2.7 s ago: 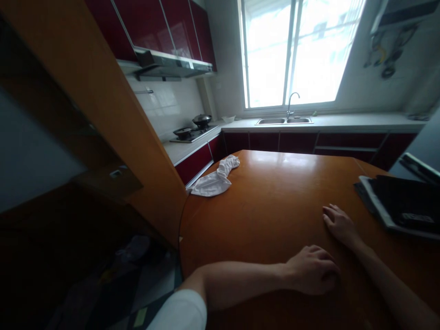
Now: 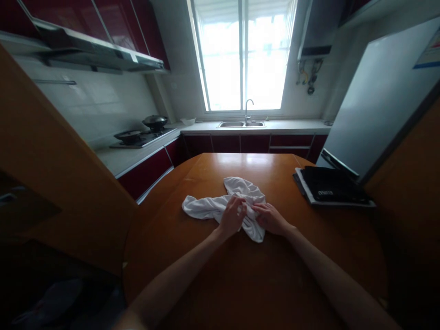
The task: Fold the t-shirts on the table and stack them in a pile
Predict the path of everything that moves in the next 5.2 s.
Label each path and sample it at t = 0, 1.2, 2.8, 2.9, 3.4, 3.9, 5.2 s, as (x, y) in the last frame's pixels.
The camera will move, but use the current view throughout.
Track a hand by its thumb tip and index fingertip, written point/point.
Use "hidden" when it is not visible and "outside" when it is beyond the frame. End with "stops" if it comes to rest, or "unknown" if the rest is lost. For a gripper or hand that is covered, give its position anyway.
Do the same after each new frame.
white t-shirt: (232, 204) (230, 232) (242, 128) (241, 134) (241, 185) (242, 189) (244, 190)
left hand: (244, 205)/(247, 202) (200, 246)/(209, 241) unknown
right hand: (258, 218)/(252, 209) (262, 216)/(258, 212) (289, 116)/(286, 111) (285, 130)/(282, 121) (280, 208)/(270, 204) (281, 214)/(275, 205) (272, 220)/(267, 215)

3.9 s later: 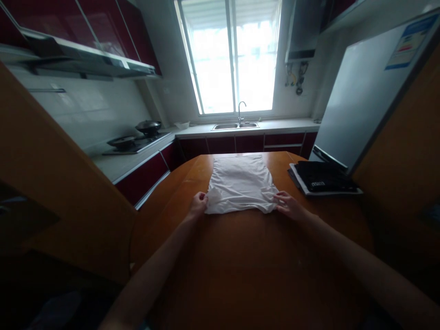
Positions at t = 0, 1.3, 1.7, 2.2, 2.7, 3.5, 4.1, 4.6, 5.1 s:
white t-shirt: (241, 184) (243, 185) (243, 187) (244, 197) (243, 198) (245, 205) (243, 226) (244, 232) (244, 229)
left hand: (206, 198)/(207, 198) (224, 211)/(227, 211) (224, 219)/(227, 220) (224, 242)/(229, 239) (197, 213)/(196, 212) (207, 228)/(213, 225) (199, 245)/(199, 228) (212, 180)/(214, 176) (215, 175)/(213, 171)
right hand: (279, 206)/(273, 198) (270, 211)/(265, 208) (273, 218)/(267, 219) (274, 240)/(272, 244) (301, 205)/(296, 204) (293, 223)/(289, 224) (299, 240)/(301, 226) (267, 178)/(264, 174) (263, 172)/(265, 168)

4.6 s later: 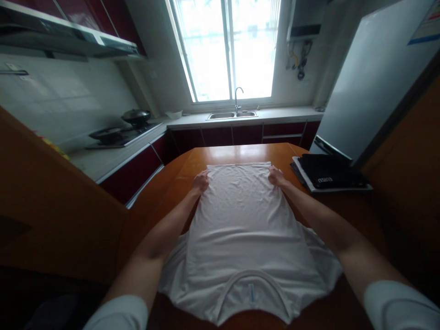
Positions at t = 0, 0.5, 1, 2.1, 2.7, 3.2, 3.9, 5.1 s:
white t-shirt: (244, 233) (244, 229) (244, 227) (241, 222) (240, 221) (238, 223) (239, 218) (240, 218)
left hand: (208, 177)/(210, 172) (211, 172)/(209, 167) (214, 167)/(211, 162) (234, 255)/(242, 235) (309, 287)/(322, 266) (308, 269)/(320, 261) (303, 254)/(308, 256) (293, 239)/(297, 242)
right hand: (268, 174)/(264, 169) (263, 168)/(265, 163) (264, 159)/(265, 156) (295, 232)/(286, 219) (314, 228)/(311, 223) (312, 210)/(312, 211) (275, 194)/(275, 185) (342, 237)/(346, 239)

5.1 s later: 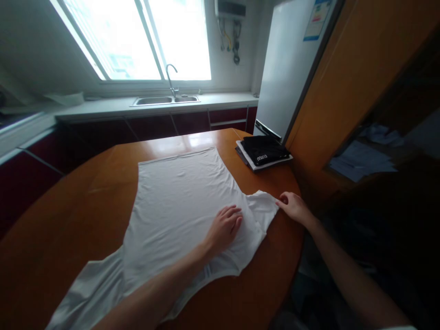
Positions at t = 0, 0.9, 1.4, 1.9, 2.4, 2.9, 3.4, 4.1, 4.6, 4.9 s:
left hand: (240, 219)/(245, 220) (227, 198)/(230, 195) (233, 214)/(236, 199) (235, 212)/(229, 197) (232, 213)/(234, 198) (228, 213)/(232, 199) (231, 213)/(236, 200) (228, 206)/(231, 195) (223, 206)/(228, 195) (225, 209)/(231, 202)
right hand: (277, 202)/(280, 202) (240, 221)/(233, 216) (262, 223)/(258, 220) (261, 233)/(258, 218) (264, 233)/(254, 221) (241, 211)/(238, 197) (240, 208)/(237, 194) (241, 209)/(238, 194) (236, 214)/(234, 199) (235, 216)/(234, 200)

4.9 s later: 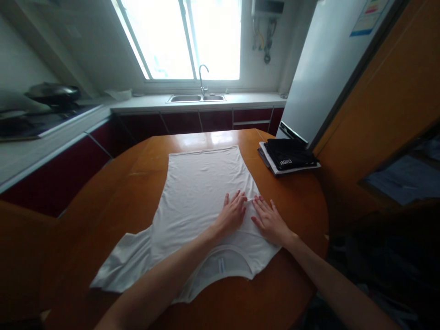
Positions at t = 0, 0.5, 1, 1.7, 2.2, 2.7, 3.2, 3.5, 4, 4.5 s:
white t-shirt: (205, 209) (205, 206) (206, 206) (208, 214) (208, 214) (208, 214) (212, 219) (210, 220) (214, 216) (215, 211)
left hand: (243, 207)/(249, 201) (244, 211)/(252, 204) (246, 211)/(254, 202) (248, 213)/(250, 197) (236, 194)/(237, 184) (120, 240)/(122, 228) (111, 269)/(107, 273) (103, 264)/(104, 266) (108, 270)/(100, 260) (105, 269)/(94, 263)
right hand: (252, 216)/(252, 200) (252, 217)/(252, 201) (252, 216)/(252, 200) (250, 218)/(253, 199) (253, 208)/(255, 190) (246, 212)/(246, 197) (250, 211)/(247, 201) (225, 213)/(221, 208) (137, 239)/(133, 237) (135, 228)/(126, 232)

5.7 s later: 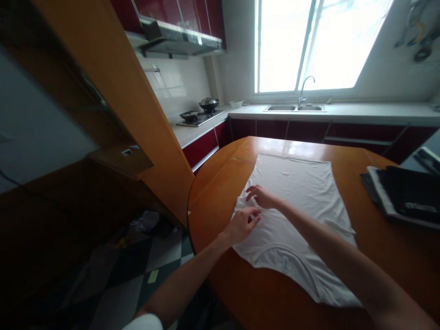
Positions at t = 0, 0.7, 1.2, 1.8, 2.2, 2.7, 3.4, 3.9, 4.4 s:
white t-shirt: (294, 213) (289, 211) (289, 210) (288, 209) stops
left hand: (258, 215)/(260, 211) (248, 209)/(254, 203) (252, 217)/(257, 204) (251, 189)/(250, 190) (252, 195)/(251, 195) (255, 196)/(255, 195) (255, 197)/(255, 196) (250, 191)/(256, 189) (255, 200)/(258, 191)
right hand: (256, 198)/(247, 201) (260, 217)/(262, 218) (261, 219)/(259, 214) (262, 233)/(259, 230) (251, 244)/(252, 225) (254, 240)/(257, 229) (252, 242)/(257, 225) (258, 236)/(258, 221) (275, 225)/(271, 210)

